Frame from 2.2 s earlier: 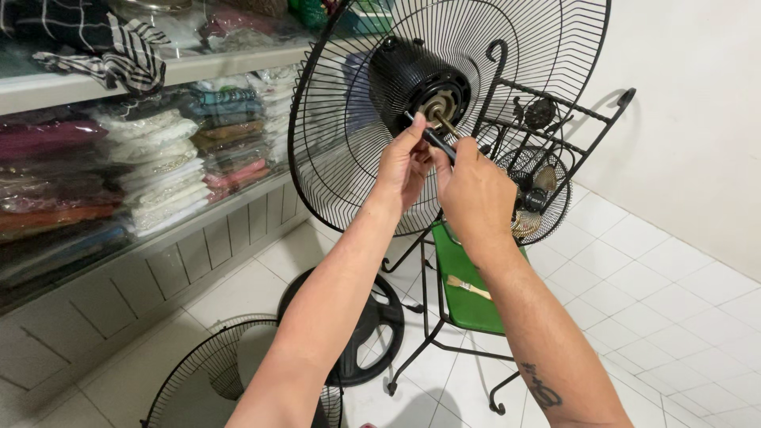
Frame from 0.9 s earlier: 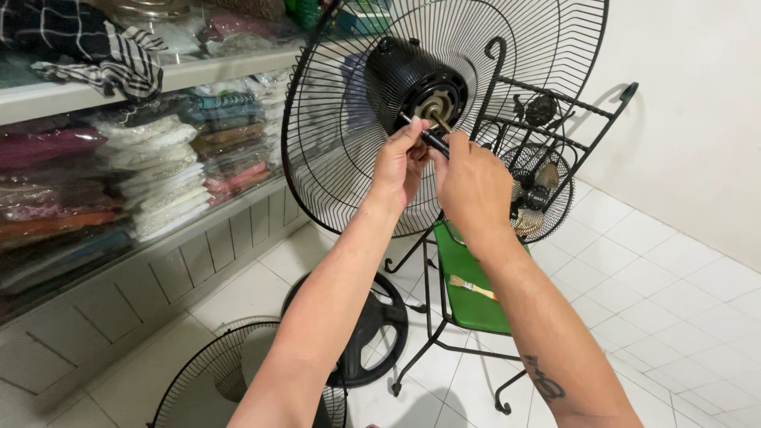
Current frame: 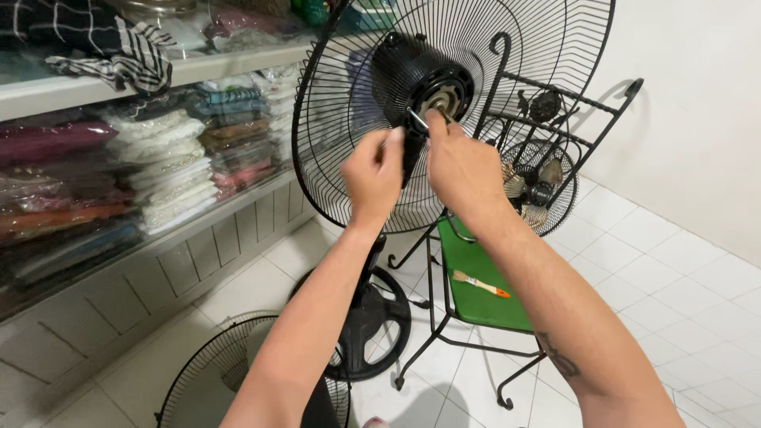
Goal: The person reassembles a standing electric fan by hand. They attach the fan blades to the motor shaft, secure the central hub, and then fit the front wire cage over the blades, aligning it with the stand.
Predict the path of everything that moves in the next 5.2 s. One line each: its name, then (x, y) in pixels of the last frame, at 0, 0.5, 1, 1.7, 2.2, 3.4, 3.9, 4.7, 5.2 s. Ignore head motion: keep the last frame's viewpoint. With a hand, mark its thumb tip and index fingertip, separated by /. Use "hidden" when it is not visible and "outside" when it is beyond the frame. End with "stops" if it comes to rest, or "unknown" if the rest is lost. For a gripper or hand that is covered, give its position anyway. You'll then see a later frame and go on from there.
black-handled screwdriver: (424, 126) (419, 120) (420, 120) (444, 209) (442, 277) (441, 283) (455, 270) (489, 137) (485, 113)
left hand: (396, 134)/(395, 138) (317, 145)/(303, 152) (312, 149)/(307, 159) (344, 224)/(336, 184) (392, 231)/(394, 225) (404, 254)/(410, 249) (419, 239)/(424, 223) (459, 97)/(471, 98) (457, 103)/(463, 85)
right hand: (428, 143)/(438, 126) (423, 139)/(427, 123) (425, 124)/(423, 121) (434, 206)/(438, 185) (436, 283)/(434, 265) (439, 291)/(439, 270) (450, 279)/(463, 265) (494, 155)/(506, 143) (490, 128)/(499, 116)

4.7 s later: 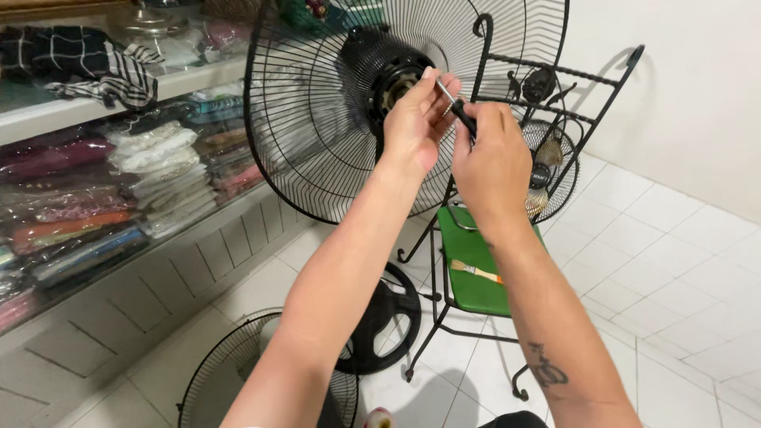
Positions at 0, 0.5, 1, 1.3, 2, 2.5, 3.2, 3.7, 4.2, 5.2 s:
black-handled screwdriver: (459, 111) (454, 88) (438, 79) (438, 76) (440, 78) (438, 72) (442, 75) (440, 74) (442, 71) (442, 68)
left hand: (428, 74)/(443, 75) (429, 81)/(436, 63) (415, 82)/(418, 62) (414, 74)/(422, 69) (422, 61)/(438, 70) (423, 57)/(442, 66) (423, 61)/(437, 63) (425, 57)/(438, 61) (426, 53)/(441, 60) (423, 49)/(439, 62)
right hand: (460, 127)/(470, 113) (454, 100)/(462, 87) (440, 95)/(448, 80) (438, 84)/(449, 75) (439, 90)/(457, 75) (438, 84)/(460, 76) (439, 86)/(461, 66) (434, 92)/(459, 68) (445, 87)/(463, 67) (440, 79)/(467, 77)

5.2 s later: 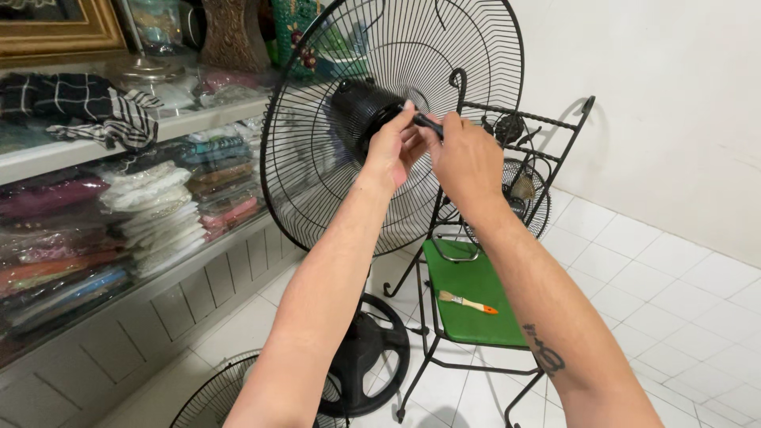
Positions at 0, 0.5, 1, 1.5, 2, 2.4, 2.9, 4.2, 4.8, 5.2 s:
black-handled screwdriver: (426, 121) (422, 121) (419, 122) (411, 118) (408, 117) (410, 117) (456, 162) outside outside outside
white three-blade fan propeller: (262, 365) (262, 365) (262, 365) (262, 365) (262, 365) (262, 365) (262, 365) outside outside (220, 427)
left hand: (409, 106)/(422, 116) (410, 116)/(420, 115) (390, 125)/(386, 121) (286, 135)/(267, 103) (280, 131)/(271, 103) (281, 130)/(273, 101) (293, 171)/(245, 131) outside outside outside
right hand: (425, 131)/(447, 129) (425, 127)/(445, 132) (425, 134)/(434, 125) (424, 133)/(428, 127) (417, 121)/(415, 129) (419, 122)/(412, 128) (452, 164)/(456, 158) outside outside outside

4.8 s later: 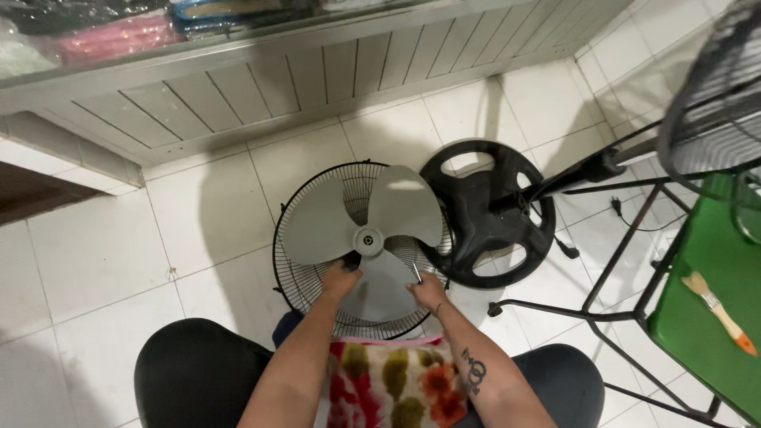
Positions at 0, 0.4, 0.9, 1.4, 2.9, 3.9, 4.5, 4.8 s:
black-handled screwdriver: (419, 277) (420, 264) (453, 253) outside outside outside outside outside
white three-blade fan propeller: (369, 240) (362, 219) (384, 194) outside outside outside outside outside
left hand: (360, 272)/(341, 261) (369, 236)/(351, 230) (389, 206)/(370, 223) outside outside outside outside outside
right hand: (408, 284)/(408, 279) (408, 272)/(408, 265) (438, 256)/(440, 237) outside outside outside outside outside

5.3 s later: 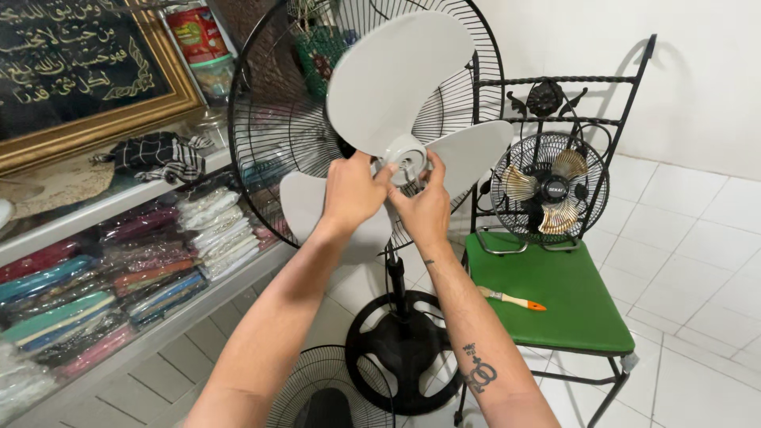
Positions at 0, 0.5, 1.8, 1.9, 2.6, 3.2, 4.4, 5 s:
black-handled screwdriver: (411, 183) (421, 182) (413, 179) (412, 178) (397, 194) (347, 303) outside outside
white three-blade fan propeller: (405, 160) (417, 166) (399, 156) (399, 149) (388, 151) (369, 188) stops
left hand: (394, 168)/(381, 153) (261, 144)/(206, 94) (262, 156)/(251, 102) (261, 154)/(246, 105) (324, 192)/(303, 149) (277, 299)/(260, 270) outside outside
right hand: (383, 182)/(432, 149) (387, 181)/(431, 155) (396, 156)/(422, 142) (400, 160)/(423, 135) (386, 189)/(404, 154) (340, 302)/(337, 292) outside outside

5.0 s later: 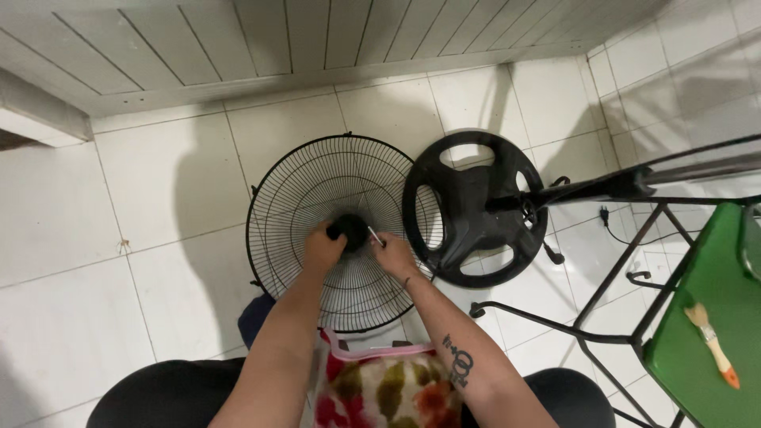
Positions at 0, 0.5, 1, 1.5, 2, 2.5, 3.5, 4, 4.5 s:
black-handled screwdriver: (377, 238) (460, 236) outside outside outside outside outside outside outside
black blade lock nut: (335, 232) (439, 225) outside outside outside outside outside outside outside
left hand: (341, 238)/(329, 223) (428, 210)/(435, 219) (717, 225)/(701, 200) outside outside unknown
right hand: (372, 241)/(374, 240) (438, 243)/(448, 218) outside outside unknown

